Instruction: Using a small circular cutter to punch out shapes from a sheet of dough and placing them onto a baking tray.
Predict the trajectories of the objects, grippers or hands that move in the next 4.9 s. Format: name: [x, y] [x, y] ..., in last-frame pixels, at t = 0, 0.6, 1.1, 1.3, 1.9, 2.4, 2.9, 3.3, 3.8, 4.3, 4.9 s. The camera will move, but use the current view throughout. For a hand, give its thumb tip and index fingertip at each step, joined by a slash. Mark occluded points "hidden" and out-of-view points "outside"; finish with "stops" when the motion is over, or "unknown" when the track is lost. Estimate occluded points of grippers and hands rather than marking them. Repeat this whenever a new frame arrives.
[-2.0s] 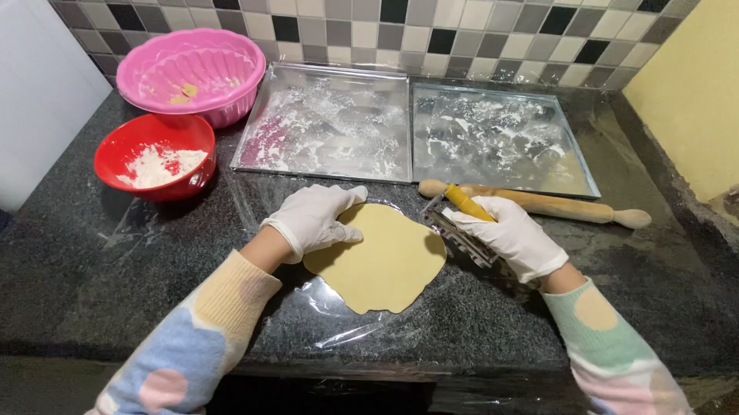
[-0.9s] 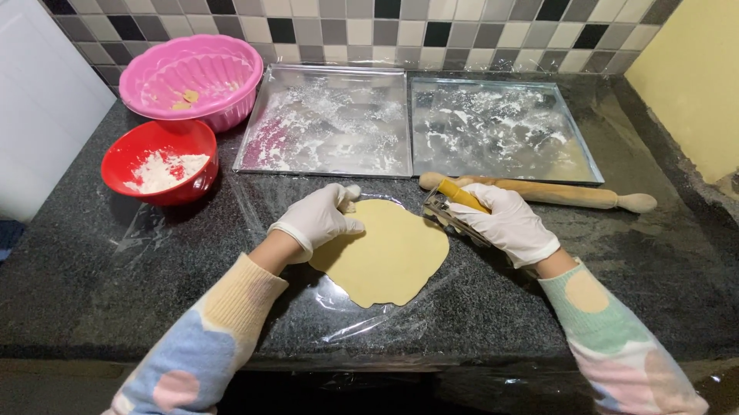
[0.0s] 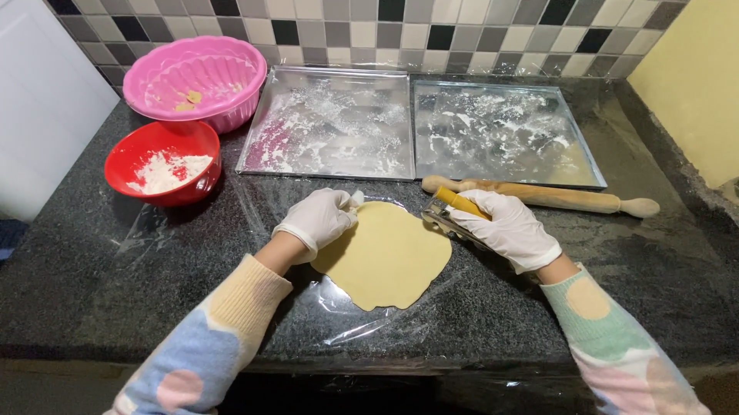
rolled dough sheet: [382, 255] [381, 255] [361, 251] stops
yellow-handled metal cutter: [460, 218] [459, 219] [462, 222] [456, 232] [439, 250] [440, 249] [441, 249] [442, 246] [441, 247] stops
left hand: [352, 221]/[355, 215] [355, 219]/[345, 220] [338, 232]/[337, 215] [346, 217]/[344, 205] [358, 232]/[359, 195] stops
right hand: [427, 209]/[430, 194] [431, 210]/[432, 194] [455, 219]/[451, 203] [450, 231]/[443, 209] [432, 258]/[417, 237] [433, 253]/[416, 233] [432, 253]/[414, 232] [434, 248]/[418, 227] [431, 252]/[416, 231] [434, 251]/[419, 231] [421, 251]/[418, 231]

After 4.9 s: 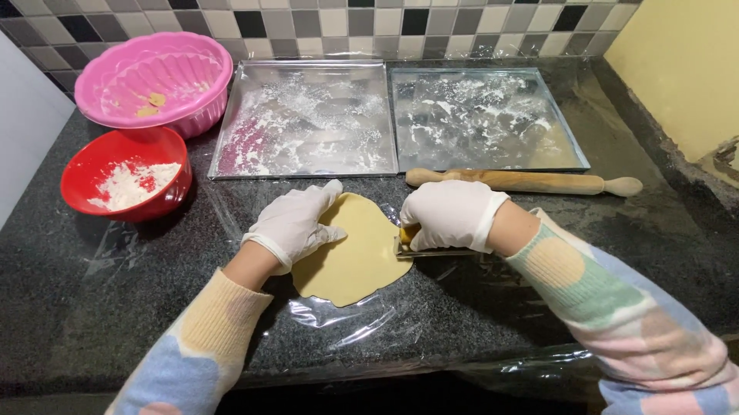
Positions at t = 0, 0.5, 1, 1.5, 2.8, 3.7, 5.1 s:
yellow-handled metal cutter: [425, 244] [422, 240] [421, 243] [424, 244] [437, 218] [429, 204] [410, 198]
left hand: [343, 236]/[339, 193] [344, 237]/[339, 192] [342, 237]/[340, 193] [342, 236]/[339, 190] [350, 240]/[337, 199] [336, 220]/[320, 218] [336, 225]/[336, 220]
right hand: [410, 250]/[406, 229] [404, 239]/[401, 219] [404, 246]/[405, 227] [400, 245]/[398, 222] [400, 200]/[401, 212] [412, 216]/[412, 177] [391, 239]/[386, 227]

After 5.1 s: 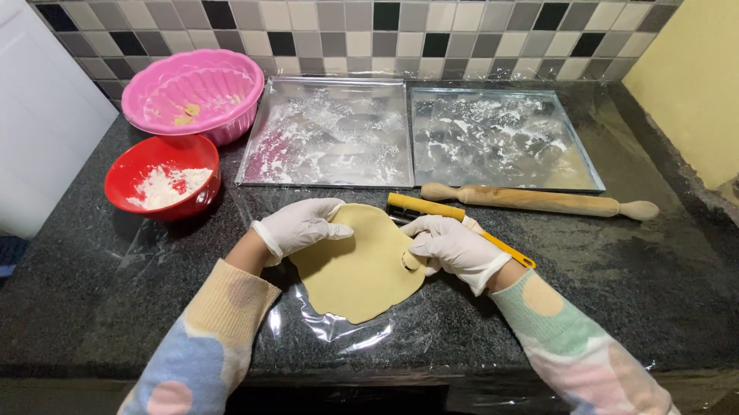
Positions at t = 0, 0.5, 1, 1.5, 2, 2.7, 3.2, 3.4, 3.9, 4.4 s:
small dough disc: [410, 261] [415, 259] [429, 256] [428, 256] [436, 270] [437, 276] [437, 279] [436, 280] [433, 271] [431, 261]
left hand: [352, 234]/[352, 229] [348, 230]/[345, 225] [370, 235]/[366, 195] [419, 293]/[428, 250] [414, 288]/[438, 240] [418, 286]/[440, 249] [419, 285]/[437, 253] [416, 284]/[438, 252] [428, 276]/[421, 262] [432, 268]/[422, 268]
right hand: [404, 250]/[400, 238] [404, 266]/[395, 233] [422, 266]/[413, 252] [418, 263]/[421, 263] [427, 269]/[431, 269] [425, 279]/[438, 267] [427, 275]/[439, 275] [434, 281]/[443, 282] [423, 277]/[438, 277] [432, 272]/[441, 272]

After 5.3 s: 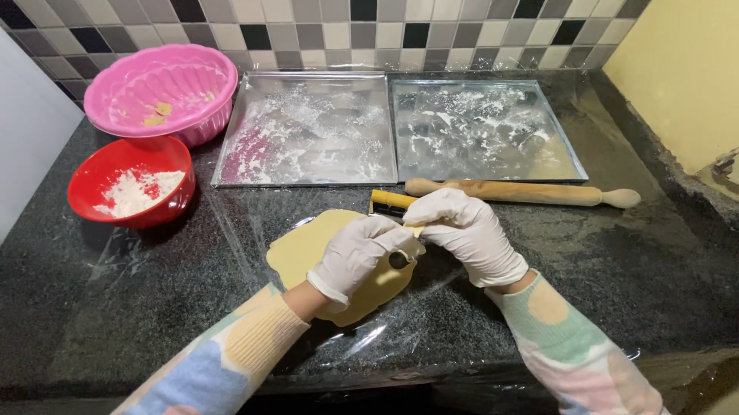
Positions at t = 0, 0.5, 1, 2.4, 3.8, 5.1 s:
yellow-handled metal cutter: [396, 204] [396, 204] [396, 204] [396, 204] [396, 204] [402, 234]
small dough disc: [413, 231] [408, 228] [408, 213] [401, 224] hidden [233, 173]
left hand: [414, 232]/[415, 237] [410, 233]/[409, 237] [407, 229]/[401, 226] [416, 227]/[411, 230] [231, 145]/[232, 145] [359, 277]/[366, 250]
right hand: [404, 229]/[408, 211] [409, 228]/[406, 214] [408, 223]/[415, 194] [400, 229]/[403, 212] [413, 207]/[406, 191] [415, 228]/[416, 201]

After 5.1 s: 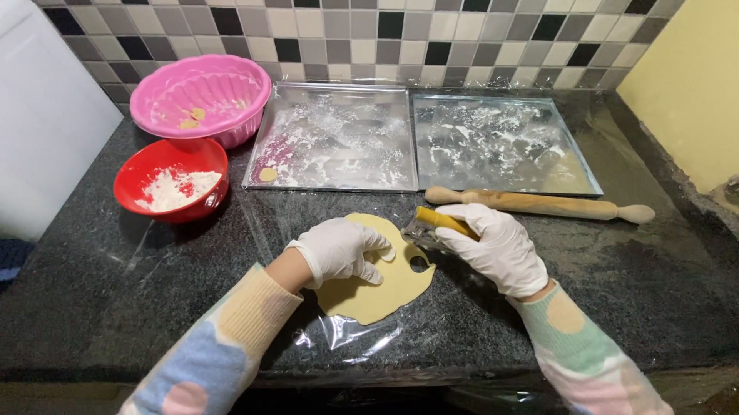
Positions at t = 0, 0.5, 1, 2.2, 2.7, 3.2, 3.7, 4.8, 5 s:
yellow-handled metal cutter: [442, 231] [433, 282] [430, 284] [426, 287] [424, 287] [451, 284] [451, 233] [471, 243] [471, 243]
left hand: [381, 278]/[387, 254] [378, 284]/[386, 255] [378, 284]/[381, 260] [377, 284]/[384, 259] [378, 285]/[386, 258] [382, 284]/[386, 263] [380, 284]/[385, 265] [390, 276]/[386, 260] [393, 265]/[398, 253]
right hand: [440, 232]/[441, 208] [441, 288]/[426, 247] [436, 297]/[427, 256] [441, 293]/[424, 259] [441, 289]/[422, 257] [455, 261]/[437, 246] [462, 236]/[454, 215] [405, 277]/[412, 245] [405, 275]/[401, 250]

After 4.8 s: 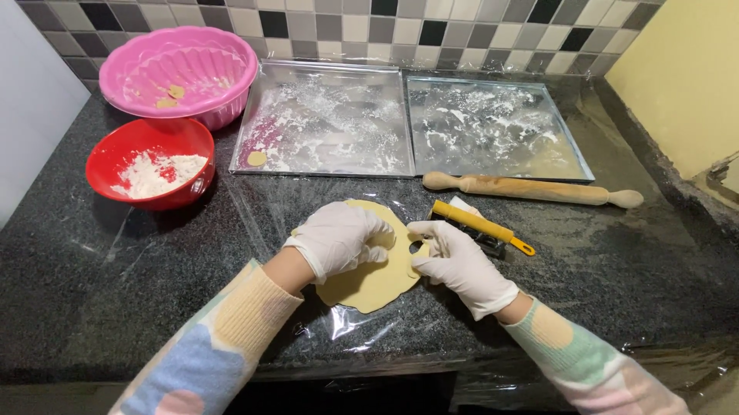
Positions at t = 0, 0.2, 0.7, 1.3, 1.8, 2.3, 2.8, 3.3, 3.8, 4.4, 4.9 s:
rolled dough sheet: [369, 261] [368, 262] [358, 254] stops
small dough disc: [415, 270] [411, 267] [406, 265] [417, 267] [420, 269] [428, 262] [430, 265] [432, 267] [433, 270] [426, 268] [413, 237]
left hand: [389, 264]/[384, 247] [393, 252]/[397, 240] [405, 251]/[403, 259] [421, 277]/[409, 265] [424, 286]/[419, 275] [425, 267]/[417, 268] [419, 242]/[411, 244] [404, 261]/[403, 236] [415, 290]/[411, 235] [431, 271]/[400, 277] [416, 256]/[416, 238]
right hand: [404, 264]/[410, 232] [406, 262]/[400, 237] [421, 263]/[408, 237] [421, 264]/[415, 239] [423, 266]/[422, 238] [430, 255]/[422, 238] [416, 277]/[416, 273] [406, 290]/[404, 266] [420, 275]/[414, 255] [427, 275]/[420, 266] [435, 255]/[428, 241]

